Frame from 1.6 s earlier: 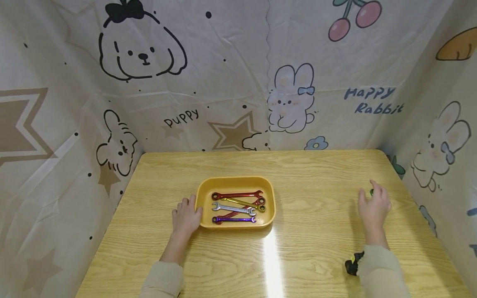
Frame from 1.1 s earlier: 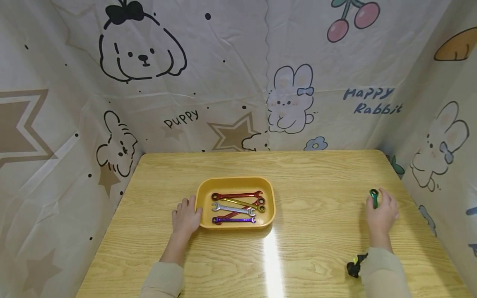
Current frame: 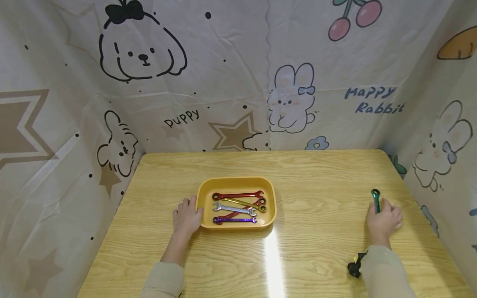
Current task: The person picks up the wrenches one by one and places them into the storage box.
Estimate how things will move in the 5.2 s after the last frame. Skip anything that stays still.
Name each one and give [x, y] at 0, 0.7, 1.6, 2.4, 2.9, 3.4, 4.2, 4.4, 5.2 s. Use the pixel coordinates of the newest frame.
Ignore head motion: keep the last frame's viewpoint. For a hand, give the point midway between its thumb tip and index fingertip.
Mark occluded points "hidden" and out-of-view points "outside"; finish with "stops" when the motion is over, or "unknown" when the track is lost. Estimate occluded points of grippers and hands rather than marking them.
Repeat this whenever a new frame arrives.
green combination wrench: [379, 214] [379, 215] [379, 214] [379, 213] [378, 212] [371, 206] [348, 191] [342, 189] [317, 183]
right hand: [375, 200] [374, 201] [374, 201] [375, 201] [374, 199] [366, 193] [341, 180] [334, 178] [309, 173]

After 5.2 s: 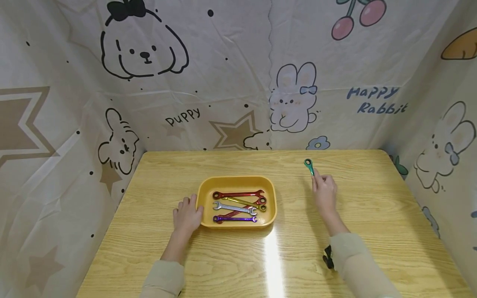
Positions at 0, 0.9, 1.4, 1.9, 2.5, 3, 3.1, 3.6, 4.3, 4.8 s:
green combination wrench: [318, 183] [288, 179] [272, 180] [259, 182] [249, 189] [241, 194] [240, 195] [237, 200] [234, 204] [234, 203]
right hand: [310, 173] [279, 170] [262, 172] [248, 175] [235, 183] [228, 190] [226, 191] [223, 199] [221, 204] [221, 204]

